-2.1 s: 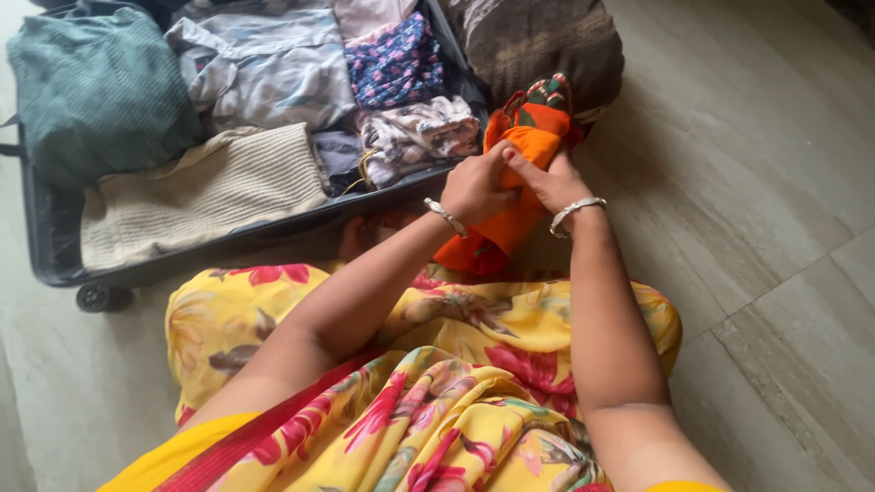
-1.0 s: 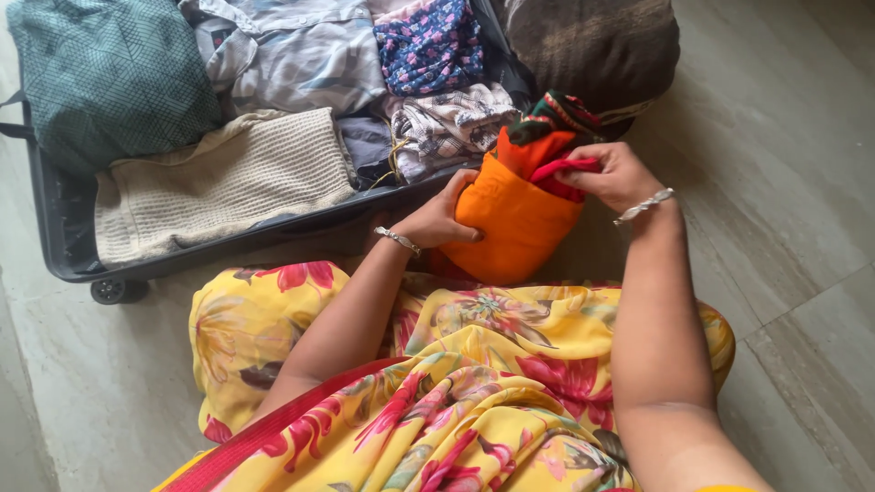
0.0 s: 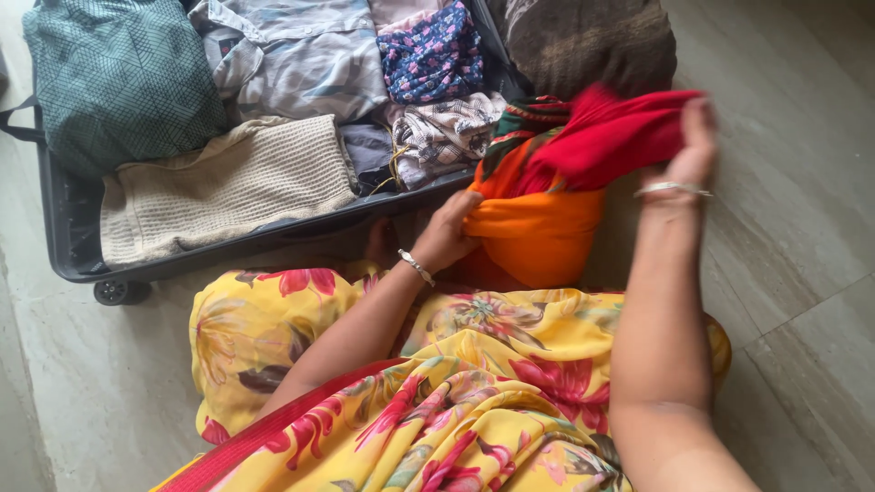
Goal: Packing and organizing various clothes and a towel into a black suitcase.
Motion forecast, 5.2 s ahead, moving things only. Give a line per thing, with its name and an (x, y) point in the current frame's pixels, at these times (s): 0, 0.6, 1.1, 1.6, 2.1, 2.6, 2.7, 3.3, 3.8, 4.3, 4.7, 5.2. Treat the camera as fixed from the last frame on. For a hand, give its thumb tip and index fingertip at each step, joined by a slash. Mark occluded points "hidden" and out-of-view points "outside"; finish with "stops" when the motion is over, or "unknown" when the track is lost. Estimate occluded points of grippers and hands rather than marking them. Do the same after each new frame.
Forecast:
red-orange saree with green pattern: (513, 164) (480, 142) (459, 224) (476, 254) (527, 224) (569, 211) (560, 206) (498, 216) (531, 212) (528, 220) (419, 159) (423, 155)
plain orange cloth: (540, 232) (493, 202) (467, 148) (491, 151) (543, 126) (580, 125) (572, 112) (522, 112) (557, 116) (672, 154) (594, 206) (597, 194)
small crimson garment: (615, 137) (600, 171) (639, 252) stops
left hand: (476, 239)/(483, 199) (451, 196)/(451, 161) (399, 147)/(410, 119) (430, 148)/(465, 130) (475, 170)/(448, 135) (486, 212)/(486, 215) (483, 188)/(503, 189) (453, 169)/(457, 165) (495, 238)/(487, 162) (420, 239)/(448, 203) (353, 190)/(367, 184) (351, 191)/(396, 161)
right hand: (701, 99)/(693, 90) (671, 143)/(667, 153) (561, 134)/(511, 131) (470, 220)/(531, 108) (598, 153)/(581, 125) (616, 145)/(590, 116) (616, 142)/(588, 113) (580, 140)/(601, 108) (607, 128)/(613, 74) (748, 125)/(718, 97) (695, 150)/(731, 122) (559, 149)/(484, 157)

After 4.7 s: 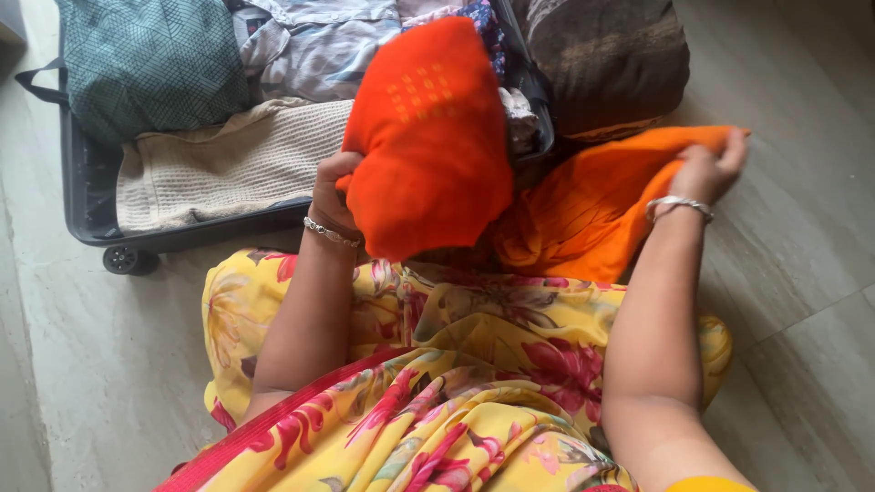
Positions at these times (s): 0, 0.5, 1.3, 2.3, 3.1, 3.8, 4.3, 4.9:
red-orange saree with green pattern: (431, 139) (415, 135) (424, 118) (300, 72) (269, 91) (143, 137) (139, 142) (170, 154)
left hand: (364, 166)/(377, 161) (361, 166)/(408, 139) (333, 84)/(353, 80) (266, 90)/(262, 91) (244, 126)/(207, 95) (111, 171)/(51, 144) (175, 152)/(113, 114) (194, 168)/(134, 137)
right hand: (708, 150)/(746, 124) (570, 136)/(495, 140) (523, 127)/(497, 112) (390, 110)/(371, 96) (368, 105)/(349, 100) (302, 167)/(298, 152) (206, 193)/(177, 109) (255, 205)/(248, 158)

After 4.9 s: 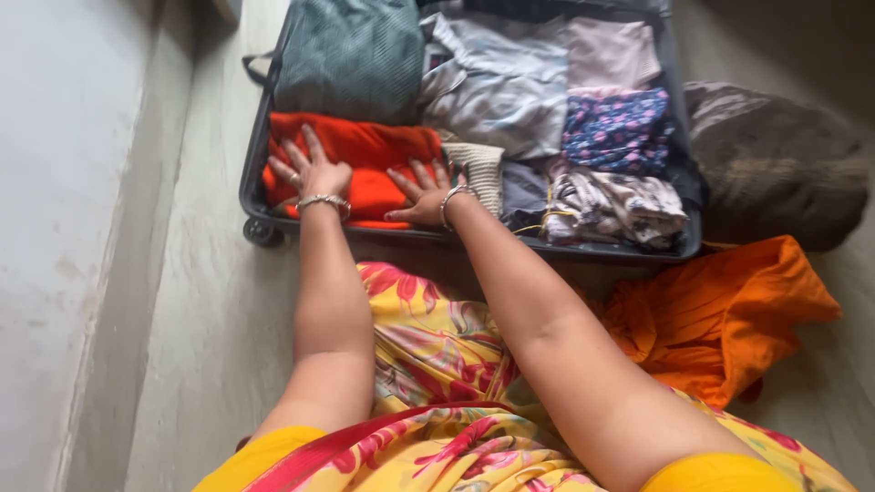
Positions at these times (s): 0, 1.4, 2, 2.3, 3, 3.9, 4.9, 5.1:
red-orange saree with green pattern: (358, 167) (394, 150) stops
plain orange cloth: (718, 314) (716, 303) (826, 263) outside (802, 289) (670, 322) (604, 174) (549, 165)
left hand: (341, 164)/(301, 122) (609, 293)/(632, 284) (645, 272)/(653, 193) (653, 307)/(666, 209) (644, 384)/(681, 351) (605, 303)/(640, 278) (577, 166)/(559, 118) (529, 150)/(525, 133)
right hand: (388, 219)/(392, 171) (710, 283)/(773, 283) (801, 300)/(862, 268) outside (693, 304)/(725, 235) (657, 333)/(660, 263) (645, 181)/(615, 167) (579, 163)/(605, 119)

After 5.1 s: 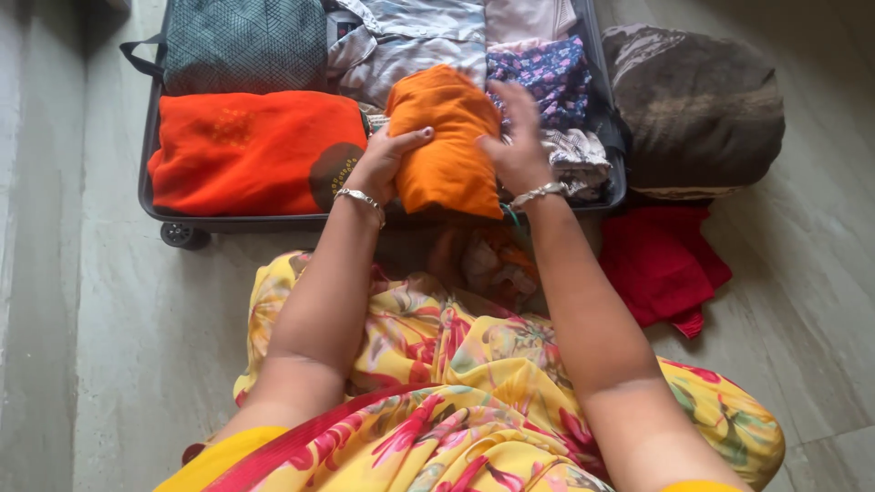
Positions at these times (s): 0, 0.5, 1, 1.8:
plain orange cloth: (444, 144) (435, 120) (441, 138) (441, 138)
small crimson garment: (662, 267) (662, 267) (683, 237) (606, 268)
left hand: (430, 131)/(429, 113) (434, 157)/(436, 124) (535, 229)/(570, 193) (540, 238)/(569, 161)
right hand: (488, 136)/(506, 86) (438, 183)/(439, 136) (608, 232)/(642, 202) (603, 215)/(578, 184)

